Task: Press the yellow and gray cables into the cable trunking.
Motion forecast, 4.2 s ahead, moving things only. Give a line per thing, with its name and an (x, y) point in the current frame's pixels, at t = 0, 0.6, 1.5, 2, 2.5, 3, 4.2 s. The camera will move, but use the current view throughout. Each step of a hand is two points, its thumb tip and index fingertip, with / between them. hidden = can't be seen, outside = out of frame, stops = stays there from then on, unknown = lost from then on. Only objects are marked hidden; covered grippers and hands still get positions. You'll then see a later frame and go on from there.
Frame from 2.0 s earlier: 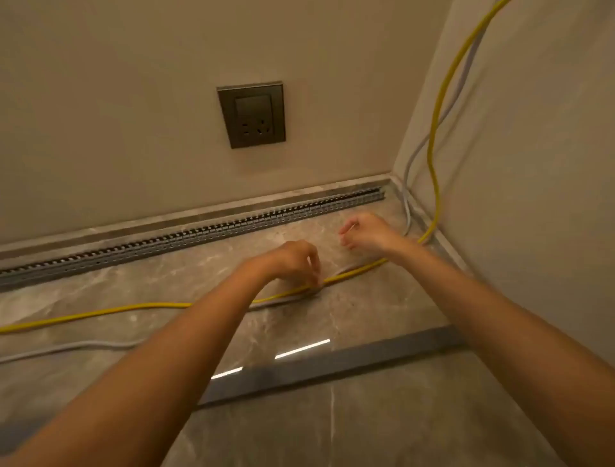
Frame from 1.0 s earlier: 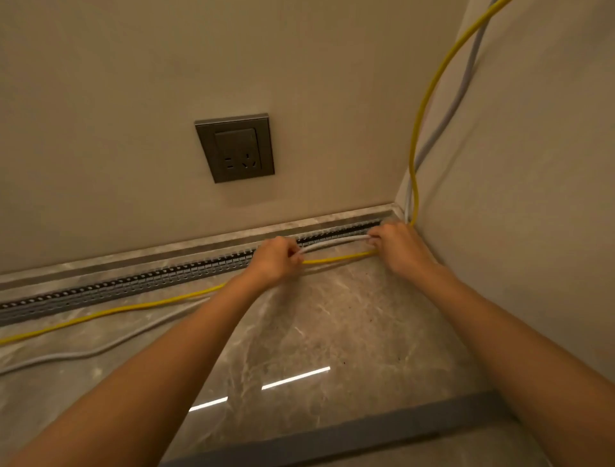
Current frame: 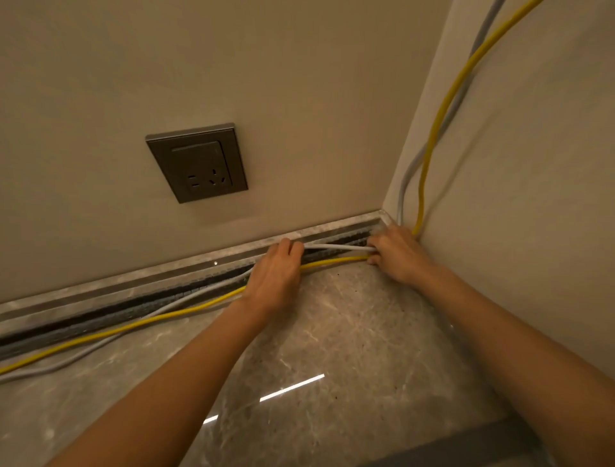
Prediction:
yellow and gray cables: (327, 261) (320, 251) (328, 255) (321, 257) (270, 272) (258, 270) (269, 272)
left hand: (297, 265)/(300, 247) (307, 254)/(297, 242) (314, 250)/(310, 256) (300, 268)/(314, 248) (250, 285)/(244, 267) (234, 274)/(235, 272) (241, 280)/(245, 271)
right hand: (364, 257)/(369, 250) (380, 241)/(377, 239) (381, 239)/(374, 242) (382, 248)/(366, 235) (295, 268)/(287, 242) (280, 268)/(273, 264) (297, 281)/(289, 261)

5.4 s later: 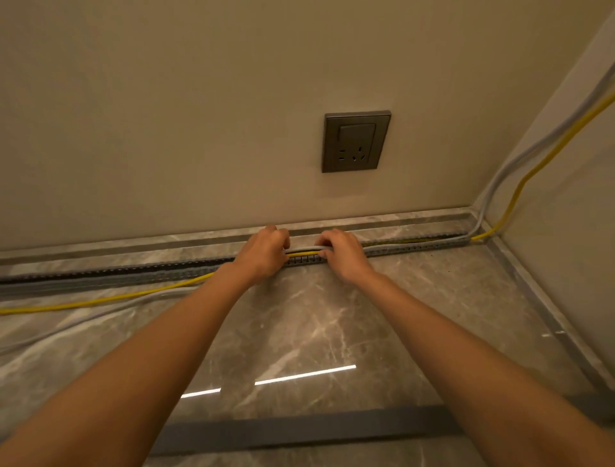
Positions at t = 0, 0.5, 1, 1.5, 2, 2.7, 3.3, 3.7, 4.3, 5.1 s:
yellow and gray cables: (306, 251) (305, 253) (309, 255) (295, 254) (238, 259) (236, 252) (238, 257) (242, 259) (267, 259) (167, 265)
left hand: (284, 253)/(285, 244) (285, 249)/(283, 248) (288, 253)/(287, 252) (268, 257)/(277, 241) (221, 263)/(218, 254) (194, 252)/(205, 244) (216, 255)/(218, 238) (214, 259)/(222, 255) (226, 259)/(235, 249) (143, 268)/(147, 256)
right hand: (320, 250)/(317, 248) (329, 250)/(327, 251) (325, 256)/(323, 248) (322, 260)/(313, 250) (250, 260)/(249, 250) (260, 256)/(261, 254) (258, 256)/(256, 255) (263, 255)/(259, 256) (294, 269)/(289, 251) (188, 263)/(190, 254)

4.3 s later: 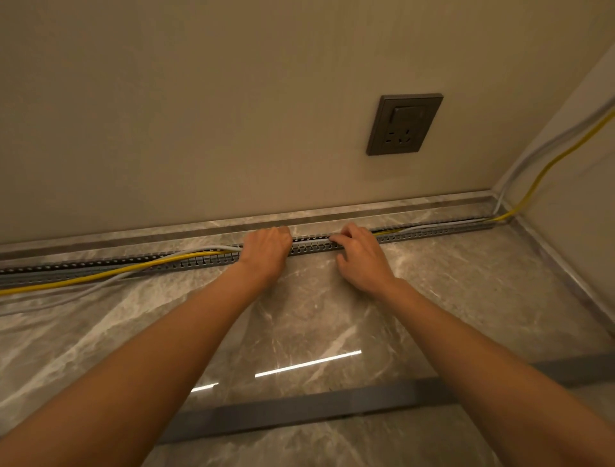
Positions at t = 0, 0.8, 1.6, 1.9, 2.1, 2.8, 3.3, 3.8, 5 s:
yellow and gray cables: (311, 242) (214, 250) (195, 251) (191, 254) (189, 257) (195, 262) (170, 264) (79, 273) (95, 268)
left hand: (272, 243)/(278, 233) (190, 254)/(191, 242) (160, 246)/(171, 242) (168, 256)/(175, 250) (163, 250)/(173, 244) (167, 263)/(170, 258) (141, 264)/(144, 243) (58, 288)/(56, 278) (54, 265)/(64, 262)
right hand: (339, 251)/(331, 234) (238, 247)/(236, 239) (211, 252)/(210, 253) (208, 250)/(205, 253) (214, 248)/(206, 250) (212, 263)/(215, 261) (216, 258)/(210, 250) (94, 272)/(95, 267) (110, 271)/(115, 268)

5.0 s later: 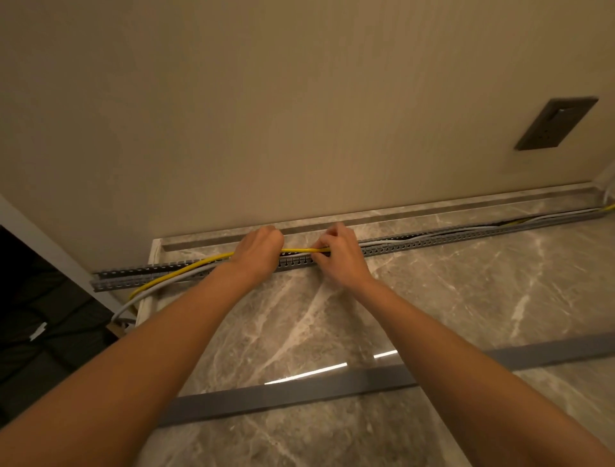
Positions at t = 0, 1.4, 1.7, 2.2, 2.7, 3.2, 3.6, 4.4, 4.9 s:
yellow and gray cables: (300, 250) (336, 250) (312, 253) (214, 261) (211, 261) (218, 249) (208, 257) (152, 277) (141, 254)
left hand: (270, 247)/(271, 246) (295, 255)/(308, 230) (275, 251)/(287, 232) (202, 267)/(189, 255) (182, 272)/(182, 261) (188, 256)/(175, 259) (183, 266)/(178, 255) (132, 298)/(124, 303) (106, 264)/(87, 274)
right hand: (315, 252)/(314, 251) (364, 263)/(369, 252) (340, 255)/(341, 245) (227, 264)/(223, 250) (223, 257)/(226, 257) (243, 254)/(239, 255) (224, 258)/(225, 246) (158, 266)/(171, 265) (163, 257)/(172, 261)

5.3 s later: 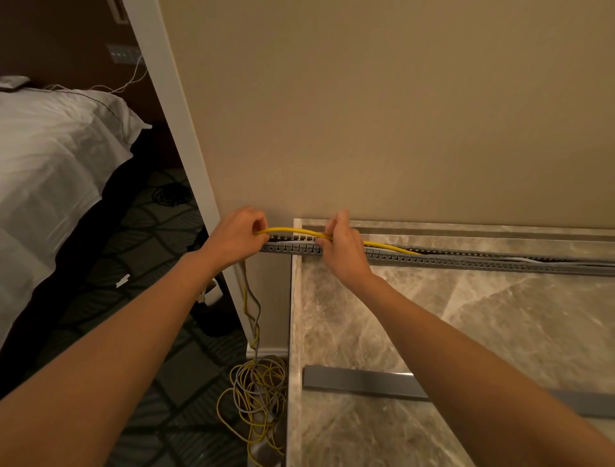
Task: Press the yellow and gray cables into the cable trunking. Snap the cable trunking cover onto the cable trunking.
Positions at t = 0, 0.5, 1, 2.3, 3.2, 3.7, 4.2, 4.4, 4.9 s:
yellow and gray cables: (296, 232) (329, 242) (335, 243) (525, 256) stops
long gray trunking cover: (408, 385) (408, 385) (408, 385) (576, 410) outside outside outside outside outside
left hand: (268, 234)/(266, 235) (320, 243)/(322, 240) (316, 249)/(322, 245) outside outside outside outside outside outside
right hand: (320, 238)/(325, 232) (371, 257)/(354, 247) (381, 260)/(376, 260) outside outside outside outside outside outside

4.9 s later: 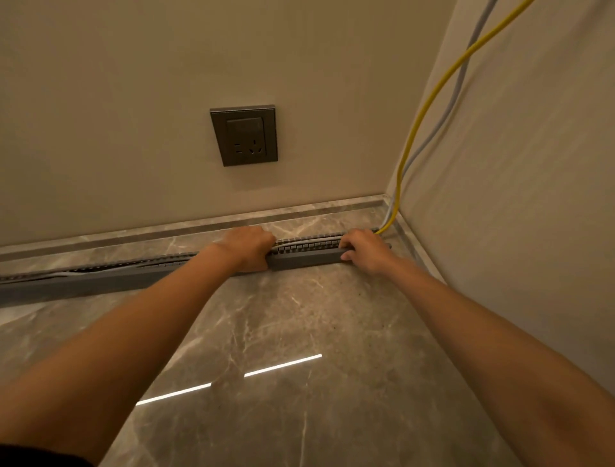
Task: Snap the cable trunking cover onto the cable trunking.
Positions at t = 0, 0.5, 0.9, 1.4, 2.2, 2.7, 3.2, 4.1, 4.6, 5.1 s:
long gray trunking cover: (135, 279) (181, 265) (195, 258) (203, 262) (204, 262) (209, 268) (216, 270) (195, 272) (183, 275) (149, 275)
gray slotted cable trunking: (139, 264) (139, 264) (139, 264) (139, 264) (139, 264) (196, 263) (202, 265) (181, 265) (174, 268) (151, 267)
left hand: (266, 255)/(265, 246) (320, 246)/(319, 234) (315, 243)/(313, 237) (319, 238)/(322, 231) (334, 245)/(334, 232) (336, 247)/(340, 230) (355, 251)/(349, 240) (311, 262)/(305, 249) (308, 259)/(305, 246) (273, 263)/(267, 250)
right hand: (341, 255)/(340, 252) (346, 242)/(344, 238) (380, 239)/(369, 221) (374, 247)/(366, 228) (372, 247)/(371, 237) (377, 251)/(379, 238) (375, 256)/(374, 245) (350, 258)/(355, 243) (333, 259)/(334, 249) (301, 259)/(305, 246)

